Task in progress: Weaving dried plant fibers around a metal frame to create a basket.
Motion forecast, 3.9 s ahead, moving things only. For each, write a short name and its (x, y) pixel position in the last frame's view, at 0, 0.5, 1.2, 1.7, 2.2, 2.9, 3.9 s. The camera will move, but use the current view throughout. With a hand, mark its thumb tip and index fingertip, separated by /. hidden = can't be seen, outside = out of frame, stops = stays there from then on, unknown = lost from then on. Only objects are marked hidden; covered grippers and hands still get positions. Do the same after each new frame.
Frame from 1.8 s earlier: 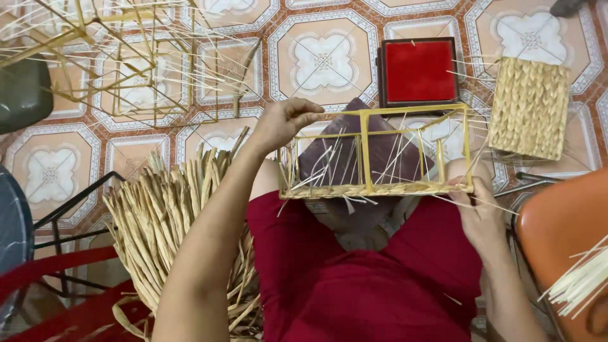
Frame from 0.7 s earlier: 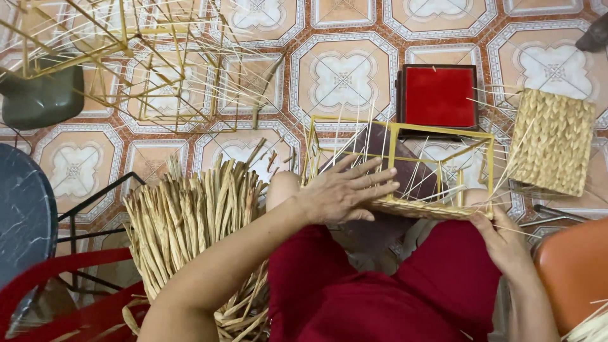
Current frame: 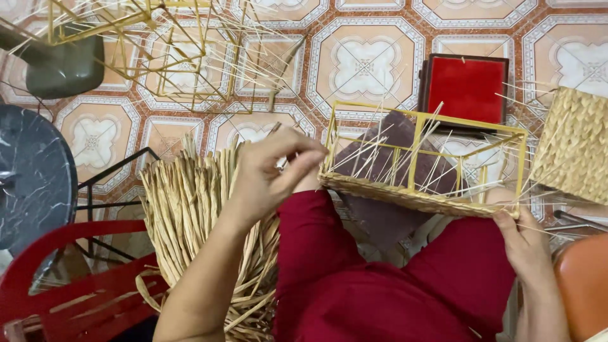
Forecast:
left hand: (319, 156)/(321, 151) (333, 176)/(336, 171) (335, 159)/(329, 160) (335, 160)/(335, 156) (335, 178)/(331, 167) (335, 173)/(330, 157) (335, 175)/(335, 168)
right hand: (498, 211)/(495, 204) (497, 207)/(493, 198) (542, 244)/(578, 231) (346, 181)/(343, 162) (339, 170)/(343, 171) (341, 160)/(346, 153) (445, 179)/(449, 174)

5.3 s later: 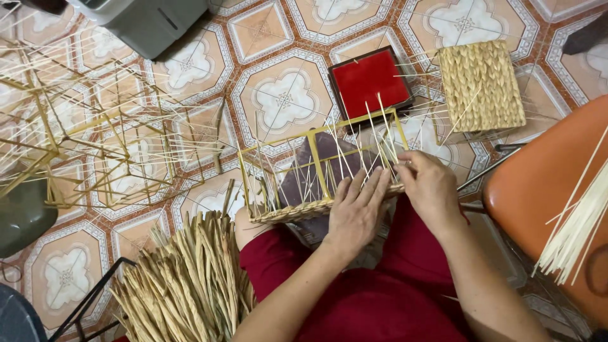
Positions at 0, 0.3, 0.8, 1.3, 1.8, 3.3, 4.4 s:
yellow metal basket frame with woven side: (325, 168) (325, 171) (307, 142) (306, 119) (343, 168) (318, 184) (314, 180)
left hand: (386, 204)/(386, 170) (388, 203)/(386, 171) (301, 122)/(293, 94) (229, 156)/(207, 131) (315, 231)/(302, 219) (254, 217)/(251, 213) (273, 225)/(267, 222)
right hand: (397, 165)/(402, 156) (396, 169)/(400, 159) (410, 200)/(406, 188) (388, 151)/(392, 131) (332, 218)/(323, 207) (267, 220)/(273, 221) (284, 218)/(280, 208)

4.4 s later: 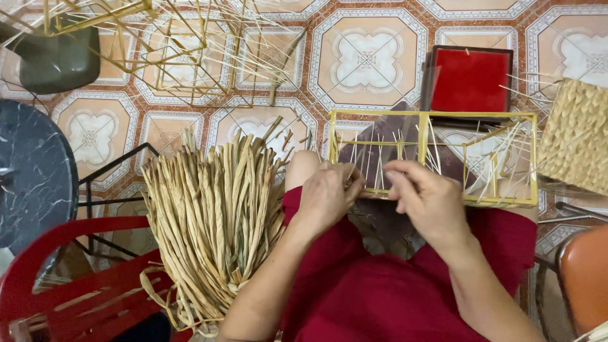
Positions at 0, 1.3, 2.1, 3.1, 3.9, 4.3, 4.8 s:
left hand: (363, 186)/(357, 181) (390, 207)/(396, 195) (392, 198)/(386, 187) (395, 207)/(390, 197) (405, 207)/(399, 190) (407, 200)/(395, 187) (413, 187)/(395, 194)
right hand: (387, 183)/(382, 172) (391, 185)/(386, 176) (422, 201)/(398, 182) (418, 210)/(420, 204) (419, 198)/(433, 196) (423, 200)/(440, 200) (421, 195)/(432, 204)

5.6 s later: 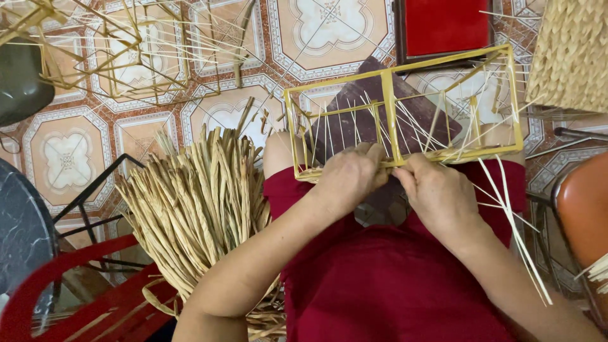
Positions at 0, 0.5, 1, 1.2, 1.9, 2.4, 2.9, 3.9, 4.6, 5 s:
yellow metal basket frame with woven side: (401, 115) (402, 115) (409, 114) (408, 122) (413, 126) (404, 138) (406, 141) (408, 138) (409, 139) (407, 149)
left hand: (385, 175)/(374, 159) (388, 163)/(372, 173) (370, 120)/(365, 131) (376, 124)/(378, 139) (327, 118)/(342, 126) (313, 176)/(311, 175) (313, 174)/(304, 163) (429, 169)/(425, 158) (420, 192)/(425, 176) (415, 204)/(419, 194)
right hand: (397, 172)/(416, 174) (400, 172)/(406, 180) (428, 186)/(429, 170) (420, 175)/(415, 163) (427, 164)/(419, 156) (358, 204)/(350, 193) (325, 170)/(331, 153) (448, 174)/(456, 150) (423, 188)/(432, 183) (420, 204)/(427, 202)

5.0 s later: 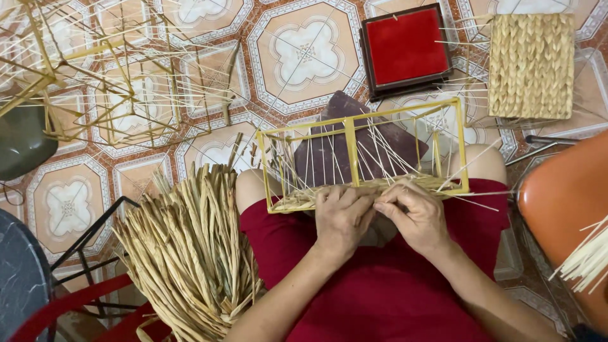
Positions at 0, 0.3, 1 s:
right hand: (378, 205)/(384, 203) (380, 208)/(384, 209) (398, 192)/(404, 181)

